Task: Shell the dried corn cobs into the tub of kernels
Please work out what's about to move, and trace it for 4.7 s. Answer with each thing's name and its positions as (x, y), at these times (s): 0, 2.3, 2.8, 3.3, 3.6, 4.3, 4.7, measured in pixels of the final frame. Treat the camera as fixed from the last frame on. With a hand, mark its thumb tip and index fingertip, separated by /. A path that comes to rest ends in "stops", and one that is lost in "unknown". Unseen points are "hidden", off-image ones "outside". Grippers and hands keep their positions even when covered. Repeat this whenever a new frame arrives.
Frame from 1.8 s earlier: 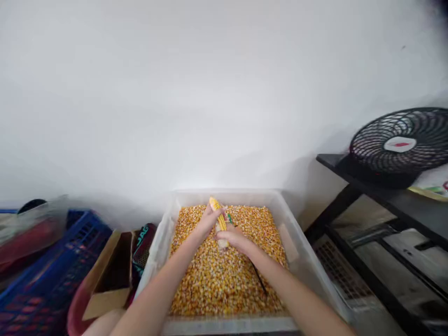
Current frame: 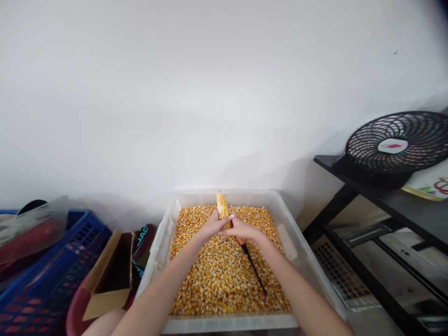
partly shelled yellow corn cob: (224, 213) (247, 251) (250, 248) (250, 249) (253, 236) stops
right hand: (223, 233)/(221, 224) (238, 216)/(235, 213) (241, 212)/(240, 209) (241, 212)/(238, 208) (250, 203)/(249, 203) (253, 203)/(251, 207) (257, 200)/(257, 207)

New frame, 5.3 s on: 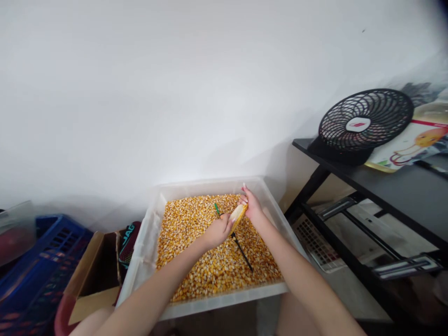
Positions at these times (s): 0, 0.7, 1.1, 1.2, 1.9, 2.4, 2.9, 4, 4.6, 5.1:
partly shelled yellow corn cob: (236, 218) (235, 217) (235, 218) (236, 215) (239, 210) (241, 210) (238, 215) (225, 209) (226, 211) (227, 214)
left hand: (235, 220)/(233, 221) (237, 224)/(231, 224) (228, 213)/(231, 222) (230, 214)/(231, 216) (235, 221)/(229, 222) (230, 212)/(231, 221) (232, 217)/(230, 225) (224, 204)/(232, 212) unknown

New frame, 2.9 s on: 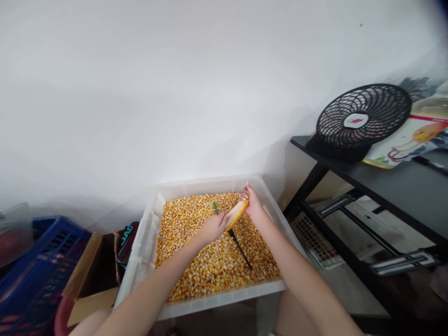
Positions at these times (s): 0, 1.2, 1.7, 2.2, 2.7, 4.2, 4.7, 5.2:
partly shelled yellow corn cob: (236, 214) (224, 208) (225, 210) (225, 213) (224, 214) (211, 222) (205, 216) (202, 213)
left hand: (231, 216)/(229, 224) (222, 203)/(230, 211) unknown
right hand: (248, 182)/(245, 189) (223, 196)/(225, 190) (226, 193)/(225, 204) (229, 190)/(223, 197) (229, 191)/(217, 199) (211, 205)/(203, 219) stops

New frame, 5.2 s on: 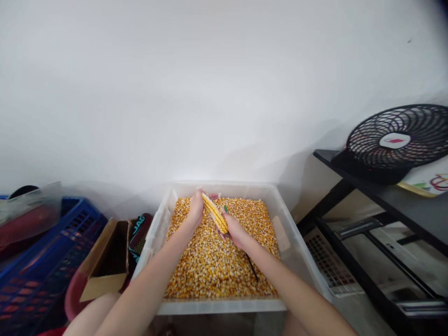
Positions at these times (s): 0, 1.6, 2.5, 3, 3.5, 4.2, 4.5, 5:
right hand: (223, 208)/(214, 220) (215, 222)/(211, 224) (208, 226)/(209, 223) (208, 240)/(207, 229) (206, 227)/(209, 228) (206, 235)/(207, 230) (208, 237)/(206, 229) (206, 233)/(204, 222)

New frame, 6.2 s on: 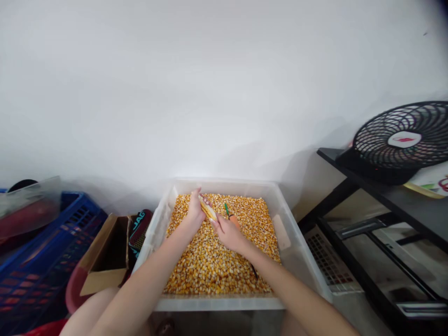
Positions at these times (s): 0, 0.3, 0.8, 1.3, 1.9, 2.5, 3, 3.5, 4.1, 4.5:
partly shelled yellow corn cob: (209, 211) (209, 213) (208, 214) (207, 212) (212, 213) (216, 215) (223, 222) (229, 224) (231, 229) (232, 229)
left hand: (201, 187)/(201, 195) (202, 189)/(200, 196) (201, 188)/(198, 195) (198, 189)/(196, 195) (206, 188)/(206, 196) (206, 188)/(214, 199) (215, 191)/(224, 203) (222, 193)/(235, 199) (226, 196)/(241, 205) (229, 197)/(242, 205)

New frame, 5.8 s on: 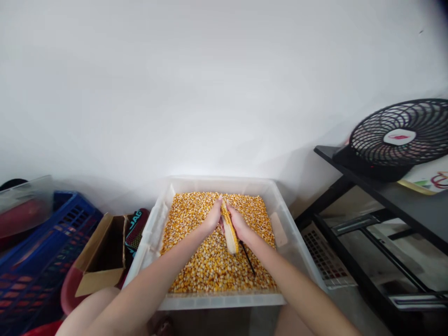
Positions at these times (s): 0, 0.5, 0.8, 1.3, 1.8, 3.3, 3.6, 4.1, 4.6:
partly shelled yellow corn cob: (229, 227) (227, 222) (223, 215) (213, 208) (210, 220) (208, 214) (207, 213) stops
left hand: (222, 197)/(231, 215) (219, 194)/(232, 205) (208, 188)/(223, 198) (201, 185)/(210, 193) (202, 194)/(203, 199) (207, 190)/(204, 199) (204, 189)/(201, 198) (203, 188)/(200, 197) (199, 188)/(196, 195)

